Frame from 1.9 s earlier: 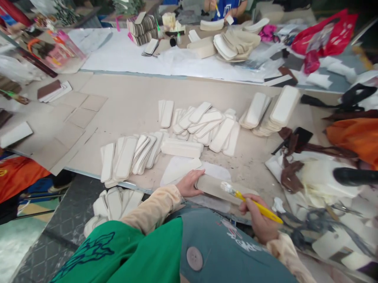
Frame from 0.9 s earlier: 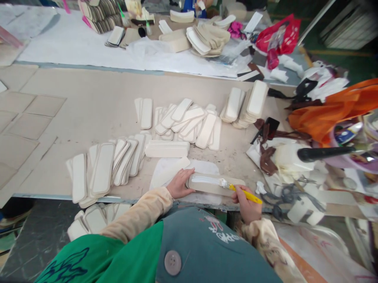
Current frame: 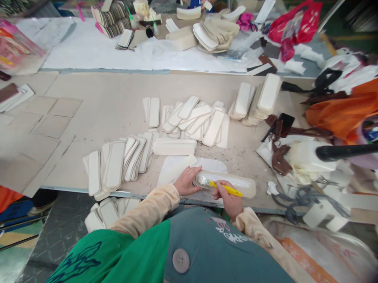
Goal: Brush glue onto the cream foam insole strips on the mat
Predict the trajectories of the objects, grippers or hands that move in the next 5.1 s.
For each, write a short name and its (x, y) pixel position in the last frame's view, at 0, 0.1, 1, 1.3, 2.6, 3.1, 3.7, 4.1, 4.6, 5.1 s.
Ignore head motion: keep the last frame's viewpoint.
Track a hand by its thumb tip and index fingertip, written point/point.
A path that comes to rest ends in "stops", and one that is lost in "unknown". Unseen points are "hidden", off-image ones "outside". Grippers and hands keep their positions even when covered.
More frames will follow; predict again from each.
yellow-handled glue brush: (221, 187) (219, 188) (282, 206) (269, 206) (274, 190) (274, 211) (265, 190) (263, 187) (263, 186) (260, 186)
cream foam strip: (180, 167) (180, 167) (180, 167) (180, 167) (185, 173) (227, 207) (226, 185) (225, 184) stops
left hand: (202, 190)/(202, 167) (202, 190)/(202, 167) (201, 188)/(202, 168) (201, 188)/(202, 169) (178, 184)/(176, 184) (201, 209)/(201, 204) (202, 182)/(197, 173) stops
right hand: (219, 184)/(216, 184) (217, 185)/(214, 185) (277, 199)/(272, 199) (265, 200)/(261, 200) (261, 193)/(267, 187) (258, 205)/(268, 206) (255, 187)/(260, 189) (253, 185)/(257, 186) (253, 184)/(256, 186) (251, 185)/(254, 185)

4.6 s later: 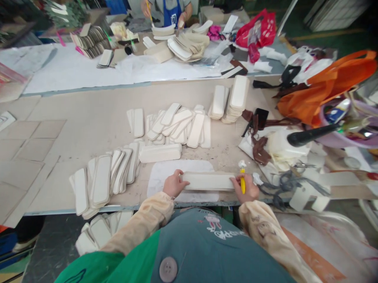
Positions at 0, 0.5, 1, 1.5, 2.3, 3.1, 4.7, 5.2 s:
yellow-handled glue brush: (243, 178) (240, 179) (206, 186) (250, 184) (241, 183) (251, 186) hidden hidden
beige rounded insole base: (209, 180) (209, 180) (209, 180) (210, 181) (201, 176) (207, 179) (163, 165) (148, 139)
cream foam strip: (209, 182) (208, 182) (209, 181) (209, 181) (199, 174) (207, 176) (165, 165) (148, 139)
left hand: (187, 183)/(183, 176) (187, 183)/(182, 176) (187, 182)/(182, 177) (186, 182)/(182, 178) (182, 154)/(178, 149) (181, 164)/(174, 154) (145, 161)/(147, 156) unknown
right hand: (233, 178)/(237, 179) (232, 179)/(236, 179) (204, 193)/(203, 190) (240, 191)/(243, 186) (227, 189)/(235, 182) (235, 187)/(242, 179) unknown

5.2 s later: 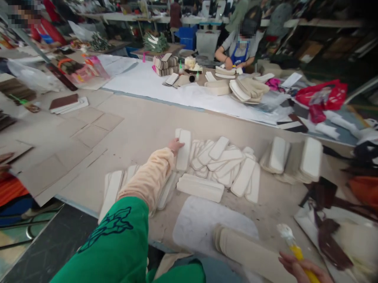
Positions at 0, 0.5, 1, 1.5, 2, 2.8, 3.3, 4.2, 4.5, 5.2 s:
yellow-handled glue brush: hidden outside outside (273, 282) outside outside outside outside outside outside
beige rounded insole base: (196, 168) (185, 144) stops
cream foam strip: (196, 168) (185, 144) stops

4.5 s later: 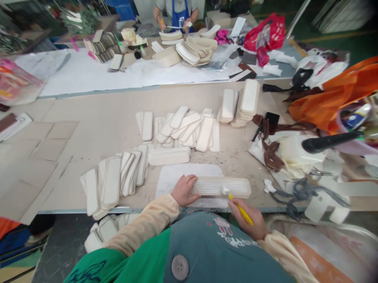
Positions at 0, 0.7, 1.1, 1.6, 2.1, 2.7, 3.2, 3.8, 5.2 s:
yellow-handled glue brush: (238, 207) (239, 203) (234, 200) (231, 199) (232, 188) (274, 211) (269, 196) (263, 189) (239, 190)
cream foam strip: (169, 156) (169, 156) (171, 155) (171, 158) (190, 171) (226, 209) (227, 190) (225, 188) (222, 187)
left hand: (200, 197)/(199, 179) (165, 164)/(167, 159) (166, 166)/(168, 159) (166, 166)/(168, 166) (172, 173)/(175, 173) (205, 216)/(207, 212) (201, 190)/(195, 184) (201, 187)/(196, 181) (201, 186)/(199, 180)
right hand: (234, 206)/(231, 206) (231, 201)/(231, 197) (225, 198)/(227, 196) (222, 197)/(225, 194) (225, 188)/(226, 185) (255, 212)/(269, 208) (255, 194)/(262, 193) (250, 188)/(257, 190) (233, 196)/(233, 191)

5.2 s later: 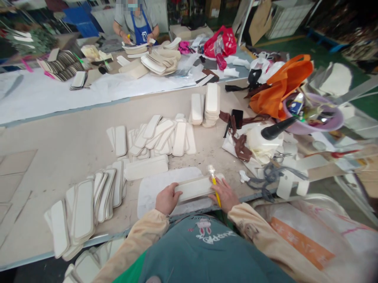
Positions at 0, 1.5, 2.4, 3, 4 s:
yellow-handled glue brush: (216, 187) (226, 141) (215, 144) (214, 145) (192, 145)
beige rounded insole base: (200, 187) (200, 173) (190, 178) (188, 180) (173, 182)
cream foam strip: (200, 188) (199, 174) (188, 179) (186, 181) (169, 183)
left hand: (179, 192)/(177, 186) (187, 198)/(195, 194) (180, 201)/(187, 198) (178, 207)/(188, 199) (163, 187)/(172, 191)
right hand: (211, 195)/(210, 190) (213, 143)/(222, 139) (200, 148)/(211, 143) (198, 149)/(209, 144) (177, 149)/(189, 144)

